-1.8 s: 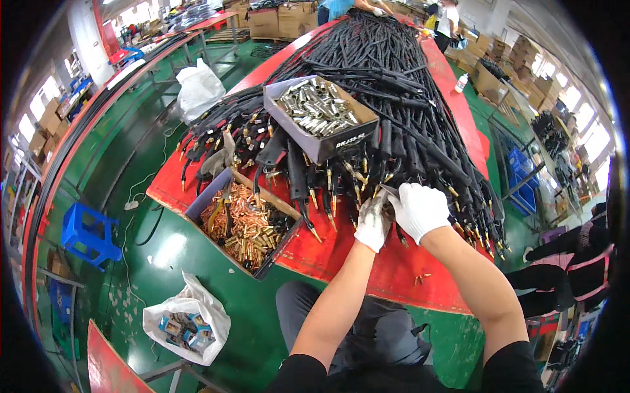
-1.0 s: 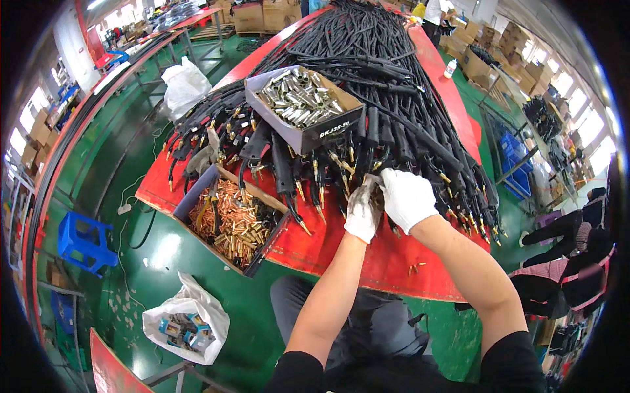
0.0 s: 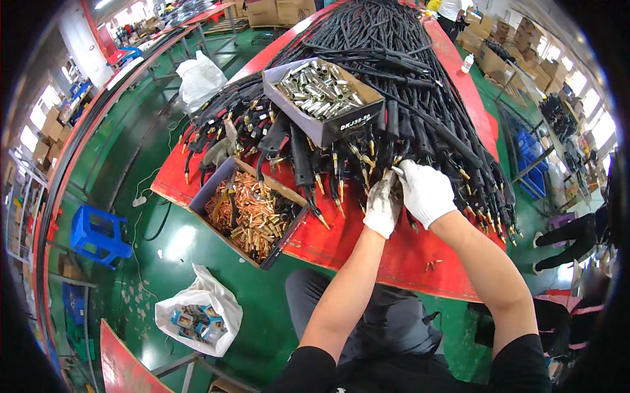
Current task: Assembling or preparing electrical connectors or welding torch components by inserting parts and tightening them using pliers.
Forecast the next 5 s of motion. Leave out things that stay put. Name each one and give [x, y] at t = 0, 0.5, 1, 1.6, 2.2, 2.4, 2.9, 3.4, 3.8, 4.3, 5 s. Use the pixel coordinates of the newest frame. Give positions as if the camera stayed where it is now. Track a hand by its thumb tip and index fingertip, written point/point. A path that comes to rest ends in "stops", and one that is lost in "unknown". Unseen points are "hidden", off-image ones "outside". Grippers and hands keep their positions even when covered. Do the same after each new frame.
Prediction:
orange-handled needle-nose pliers: [400, 173] [397, 178] [402, 180] [407, 185] [452, 257] [451, 258] [463, 269] [473, 255] [464, 258] [468, 252] [447, 256]
left hand: [403, 184]/[401, 172] [403, 186]/[403, 176] [405, 186]/[405, 180] [388, 173]/[399, 169] [382, 168]/[399, 172] [381, 169]/[398, 174] [374, 191]/[380, 192] [421, 256]/[419, 241] [442, 245]/[438, 223] [420, 272]/[426, 250] [417, 262]/[419, 256]
right hand: [411, 181]/[409, 172] [409, 179]/[407, 170] [412, 181]/[410, 170] [415, 186]/[410, 175] [441, 262]/[442, 260] [440, 263]/[440, 261] [461, 248]/[457, 244] [459, 258]/[472, 241] [454, 264]/[463, 244] [459, 259]/[465, 242] [445, 265]/[448, 252]

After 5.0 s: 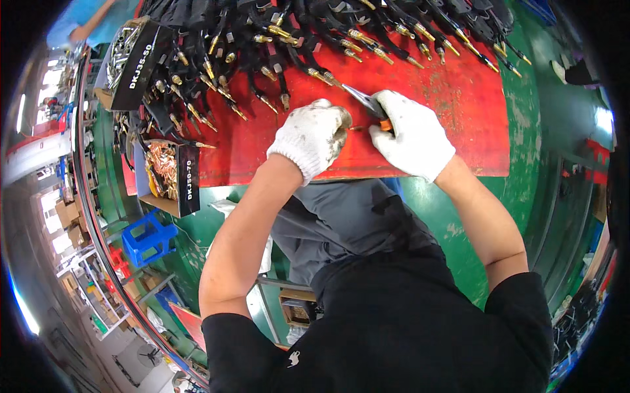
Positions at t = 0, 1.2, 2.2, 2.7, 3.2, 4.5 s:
orange-handled needle-nose pliers: [379, 113] [372, 101] [369, 87] [347, 90] [354, 104] [398, 113]
small bunch of copper contact tips: [348, 129] hidden [249, 247] [274, 374] hidden hidden
left hand: [340, 133]/[344, 122] [324, 145]/[319, 136] [234, 226]/[251, 221] [262, 383]/[268, 372] [225, 354]/[220, 346] [333, 68]/[342, 73]
right hand: [380, 128]/[380, 106] [366, 124]/[374, 108] [362, 94]/[355, 69] [339, 99]/[333, 74] [339, 113]/[339, 103] [400, 135]/[401, 128]

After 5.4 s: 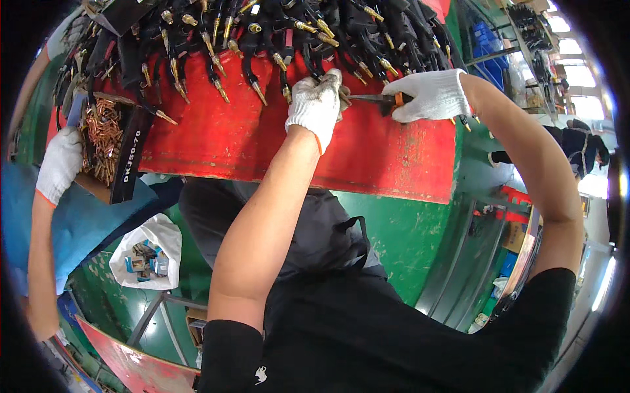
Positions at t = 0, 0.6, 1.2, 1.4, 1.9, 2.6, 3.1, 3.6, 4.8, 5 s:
orange-handled needle-nose pliers: [390, 99] [390, 112] [386, 109] [385, 103] [370, 92] [388, 113] [356, 144] [321, 144] [361, 126] [380, 119]
left hand: [339, 71]/[344, 86] [331, 73]/[340, 85] [330, 69]/[340, 83] [332, 70]/[339, 84] [336, 70]/[344, 82] [336, 67]/[345, 82] [335, 75]/[340, 87] [316, 72]/[327, 78] [322, 67]/[334, 78] [329, 67]/[338, 77]
right hand: [401, 120]/[394, 108] [394, 132]/[397, 126] [393, 129]/[392, 121] [395, 123]/[394, 116] [416, 92]/[408, 85] [393, 134]/[396, 134] [367, 127]/[343, 132] [341, 142]/[300, 124] [357, 139]/[353, 146] [376, 136]/[378, 140]

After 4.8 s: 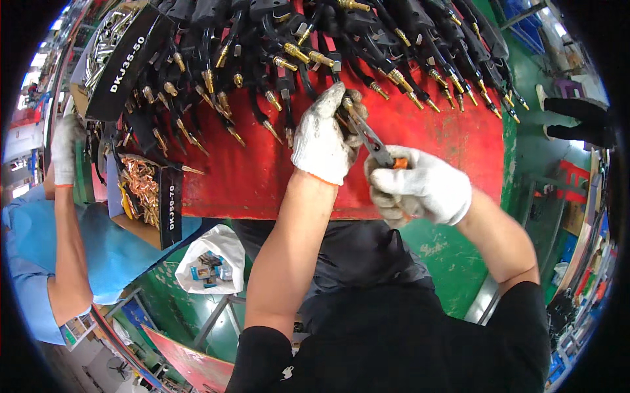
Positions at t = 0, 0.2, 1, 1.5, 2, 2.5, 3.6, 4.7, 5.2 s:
orange-handled needle-nose pliers: [384, 157] [405, 144] [389, 110] [391, 106] [389, 106] [435, 158] [428, 158] stops
left hand: [336, 84]/[352, 94] [343, 83]/[355, 92] [331, 81]/[365, 83] [343, 92]/[363, 95] [351, 107]/[366, 108] [373, 108]/[381, 114] [368, 115]/[379, 120] stops
right hand: [378, 176]/[378, 180] [401, 168]/[407, 166] [368, 116]/[379, 136] [373, 120]/[394, 125] [375, 120]/[394, 115] [420, 147]/[422, 141] [411, 154]/[416, 145] stops

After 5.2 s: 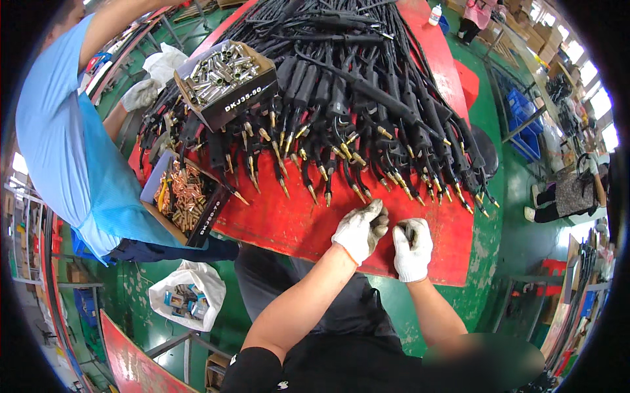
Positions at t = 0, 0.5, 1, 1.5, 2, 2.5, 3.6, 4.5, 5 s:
orange-handled needle-nose pliers: [411, 236] [404, 235] [386, 239] [386, 228] [392, 213] [397, 207] [386, 187] [366, 180] [380, 184]
left hand: [376, 201]/[383, 205] [370, 210]/[379, 211] [356, 178]/[358, 189] [349, 174]/[362, 187] [348, 174]/[361, 184] [351, 167]/[364, 177] [351, 168]/[366, 177] [344, 170]/[360, 171] [354, 169]/[371, 174]
right hand: [399, 229]/[404, 224] [395, 229]/[404, 218] [379, 247]/[378, 249] [380, 241]/[378, 238] [389, 226]/[389, 227] [397, 224]/[400, 224] [370, 191]/[369, 207] [362, 189]/[372, 191] [369, 189]/[382, 195]

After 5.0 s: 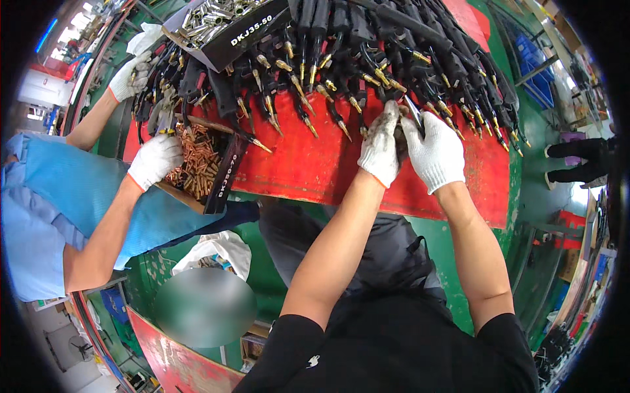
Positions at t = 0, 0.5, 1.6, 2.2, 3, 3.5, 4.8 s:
orange-handled needle-nose pliers: [418, 119] [415, 122] [421, 130] [408, 159] [415, 167] [390, 153] [304, 136]
left hand: [387, 104]/[405, 110] [387, 103]/[405, 110] [388, 105]/[406, 112] [380, 128]/[405, 137] [309, 108]/[322, 116] [311, 84]/[321, 95] [319, 78]/[330, 90]
right hand: [407, 125]/[421, 131] [406, 126]/[420, 130] [407, 129]/[418, 131] [402, 167]/[406, 155] [406, 169]/[409, 145] [383, 158]/[366, 159] [320, 119]/[283, 117]

